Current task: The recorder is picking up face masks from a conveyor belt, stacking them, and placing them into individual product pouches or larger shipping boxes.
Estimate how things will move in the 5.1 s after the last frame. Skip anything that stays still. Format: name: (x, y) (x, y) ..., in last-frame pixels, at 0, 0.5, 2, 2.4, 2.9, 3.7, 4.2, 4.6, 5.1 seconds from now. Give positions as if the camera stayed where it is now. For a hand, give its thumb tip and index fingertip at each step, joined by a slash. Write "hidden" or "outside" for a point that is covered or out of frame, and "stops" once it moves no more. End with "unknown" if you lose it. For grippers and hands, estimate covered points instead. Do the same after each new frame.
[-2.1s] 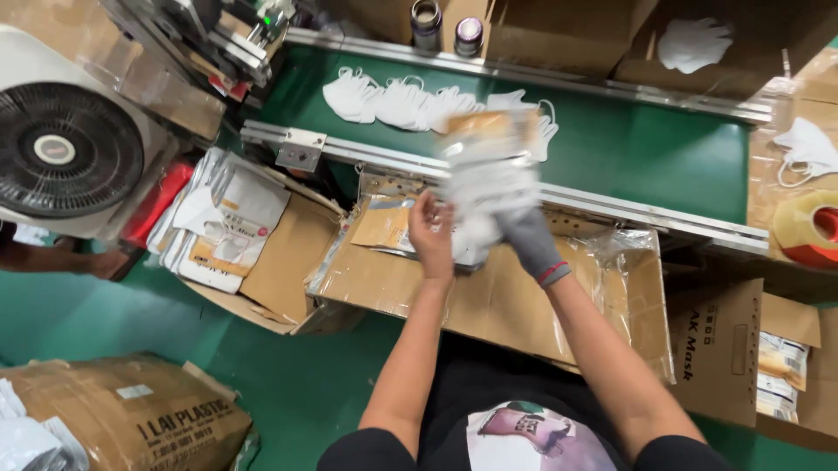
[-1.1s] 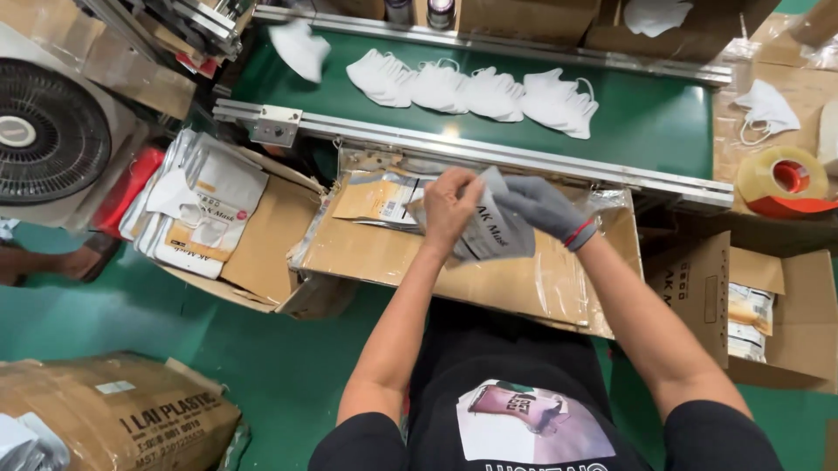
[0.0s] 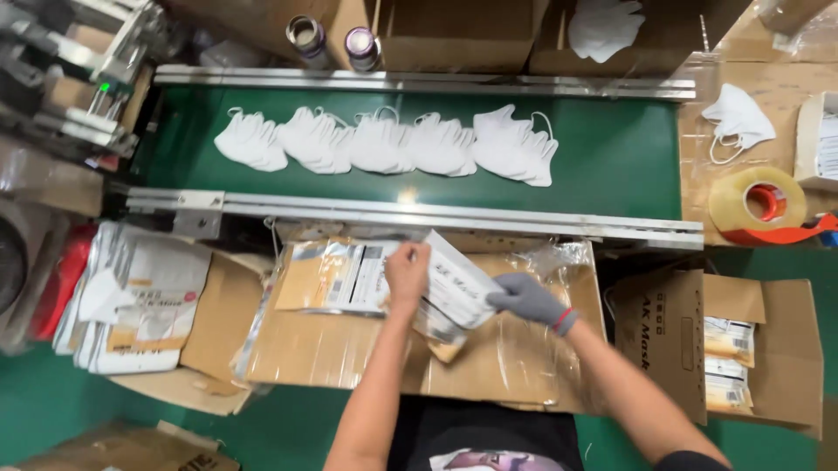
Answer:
white and orange AK Mask pouch: (452, 294) (529, 264) stops
white and orange AK Mask pouch: (340, 277) (340, 277) (340, 277) (340, 277) (340, 277) (371, 271) (374, 282) (401, 283) (421, 204)
stack of white face masks: (513, 145) (517, 122) (462, 126) (435, 138) (487, 86) (438, 232) (418, 263) hidden hidden
left hand: (427, 243)/(426, 248) (477, 143)/(463, 142) (443, 153)/(425, 126) (424, 157)/(410, 146) (428, 212)/(408, 194) (413, 261)/(414, 259) (415, 282)/(411, 274) (427, 252)/(426, 252) (440, 239)/(456, 235)
right hand: (492, 295)/(493, 292) (518, 127)/(536, 127) (473, 137)/(471, 101) (449, 160)/(447, 130) (466, 143)/(468, 124) (458, 233)/(456, 221) (437, 259)/(429, 258) (437, 268)/(439, 248) (443, 208)/(437, 189)

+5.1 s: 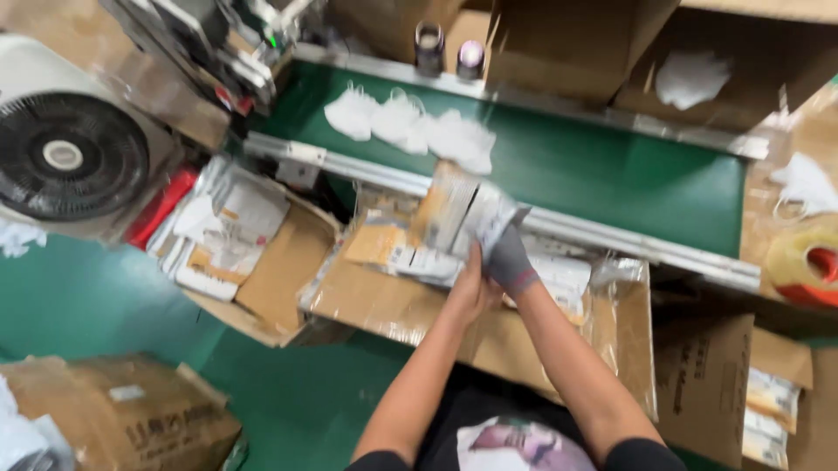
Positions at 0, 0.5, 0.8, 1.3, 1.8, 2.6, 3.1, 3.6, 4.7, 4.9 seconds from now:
white and orange AK Mask pouch: (465, 216) (460, 277) (469, 278) (443, 271) (534, 341) (539, 312) stops
stack of white face masks: (462, 140) (462, 140) (462, 140) (462, 140) (462, 140) (511, 59) (506, 74) (510, 71) (425, 112) (439, 105)
left hand: (473, 256)/(487, 259) (447, 236)/(444, 238) (461, 232)/(462, 231) (410, 236)/(413, 237) (426, 260)/(427, 257) (468, 158)/(450, 150) (421, 146)/(401, 134) (422, 136)/(403, 128) (429, 175)/(411, 168) (445, 171)/(431, 154)
right hand: (482, 230)/(479, 213) (485, 255)/(492, 241) (480, 249)/(489, 248) (502, 329)/(497, 312) (551, 321)/(579, 311) (532, 160)/(535, 151) (520, 158)/(524, 148) (529, 147)/(532, 137) (457, 137)/(460, 137) (457, 145)/(452, 139)

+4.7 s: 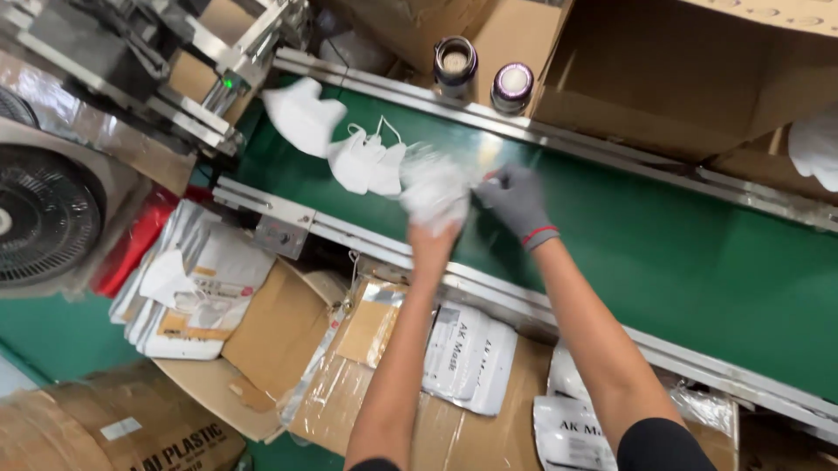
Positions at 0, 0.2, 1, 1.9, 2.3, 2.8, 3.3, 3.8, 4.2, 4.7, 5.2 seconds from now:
white and orange AK Mask pouch: (419, 338) (419, 338) (419, 338) (419, 338) (419, 338) (419, 338) (419, 338) (419, 338) (419, 338) (410, 353) (418, 344)
stack of white face masks: (436, 191) (452, 202) (490, 273) outside outside (712, 206) (715, 240) (690, 375) outside outside outside
single white face mask: hidden hidden hidden hidden hidden (824, 91) (698, 181) hidden hidden hidden hidden
left hand: (448, 224)/(425, 211) (467, 227)/(451, 200) (482, 245)/(467, 223) (437, 353)/(433, 352) (548, 338)/(545, 292) (606, 242)/(598, 221) (604, 259)/(602, 239) (516, 317)/(501, 285) (447, 337)/(447, 332) (459, 335)/(450, 332) (476, 320)/(474, 317)
right hand: (486, 184)/(490, 180) (484, 211)/(478, 197) (486, 250)/(496, 212) (533, 285)/(548, 264) (549, 349)/(561, 313) (817, 100)/outside (732, 207)/(727, 196) (571, 281)/(600, 254) (571, 322)/(574, 299) (525, 342)/(518, 325) (543, 359)/(544, 339)

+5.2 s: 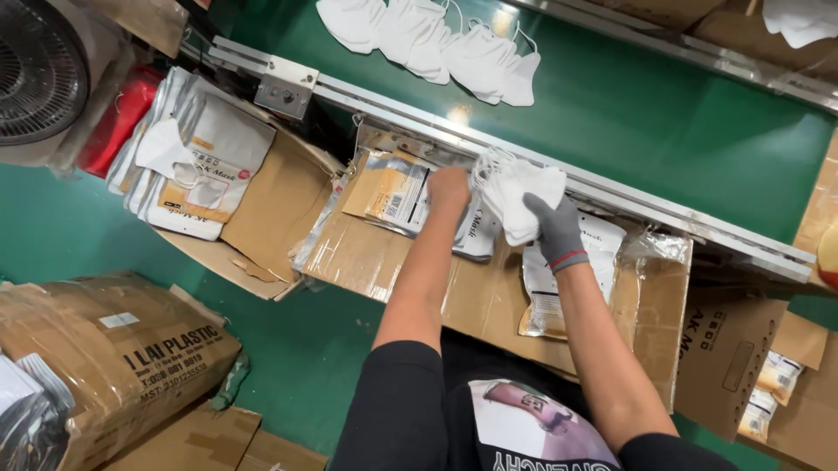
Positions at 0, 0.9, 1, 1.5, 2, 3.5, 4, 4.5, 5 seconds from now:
white and orange AK Mask pouch: (409, 196) (472, 214) (498, 151) (539, 163) (503, 199) (485, 243) (465, 213) (573, 226) (573, 226)
stack of white face masks: (492, 65) (492, 65) (492, 65) (492, 65) (492, 65) (492, 65) (492, 65) (492, 65) (697, 45)
left hand: (462, 187)/(459, 186) (503, 194)/(498, 196) (518, 205)/(504, 200) (509, 215)/(504, 205) (490, 178)/(490, 174) (498, 196)/(489, 205) (455, 164)/(452, 180) (466, 142)/(465, 137) (576, 75)/(558, 69)
right hand: (532, 197)/(532, 184) (497, 218)/(510, 201) (522, 200)/(529, 187) (541, 178)/(544, 162) (523, 204)/(539, 185) (514, 278)/(507, 260) (528, 282)/(526, 273) (625, 171)/(648, 173) (666, 76)/(669, 73)

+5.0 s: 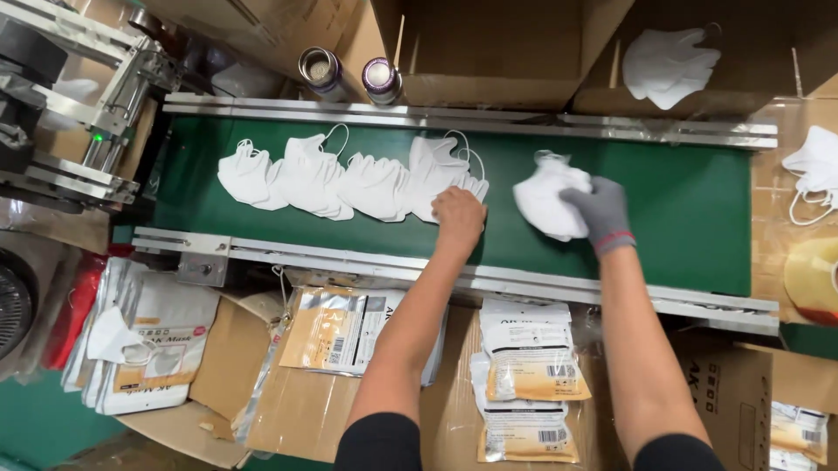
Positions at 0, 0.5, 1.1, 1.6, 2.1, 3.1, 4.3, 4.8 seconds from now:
white and orange AK Mask pouch: (343, 331) (343, 331) (343, 331) (343, 331) (343, 331) (353, 333) (420, 270) (387, 366)
stack of white face masks: (551, 198) (551, 165) (468, 175) (427, 206) (407, 197) (360, 377) hidden hidden
left hand: (477, 206)/(460, 203) (427, 179)/(400, 164) (346, 187)/(331, 186) (418, 232)/(403, 197) (417, 231)/(378, 189) (400, 319)/(400, 316) (433, 313)/(457, 321) (369, 328)/(371, 318)
right hand: (557, 195)/(560, 187) (556, 180)/(556, 167) (518, 174)/(521, 154) (450, 208)/(452, 164) (440, 212)/(438, 177) (450, 287)/(449, 271) (441, 290)/(445, 278) (418, 354)/(420, 337)

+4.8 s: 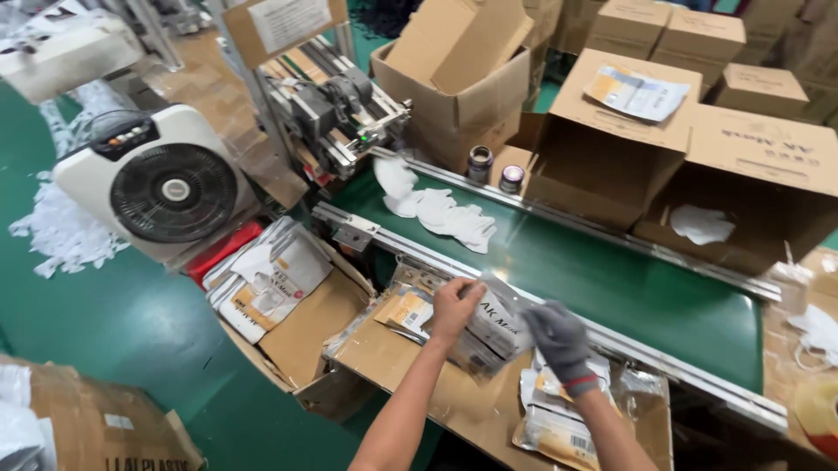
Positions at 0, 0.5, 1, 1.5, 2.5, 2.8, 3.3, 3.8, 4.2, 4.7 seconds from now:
white and orange AK Mask pouch: (487, 327) (516, 327) (548, 368) (580, 400) (582, 325) stops
stack of white face masks: (467, 226) (467, 226) (467, 226) (467, 226) (508, 201) (552, 198) (539, 224) (562, 227) (516, 208) (527, 228)
left hand: (489, 292)/(489, 290) (522, 293)/(512, 296) (501, 331)/(497, 333) (513, 419)/(518, 398) (468, 231)/(463, 231) (474, 225)/(466, 223) (514, 248)/(493, 241) (455, 225)/(443, 213) (503, 257)/(498, 249) (506, 265)/(497, 252)
right hand: (520, 319)/(522, 311) (521, 308)/(523, 311) (554, 389)/(554, 376) (588, 406)/(597, 403) (498, 235)/(511, 231) (536, 242)/(552, 225) (528, 267)/(540, 242) (564, 271)/(572, 257) (531, 250)/(537, 228) (512, 276)/(518, 255)

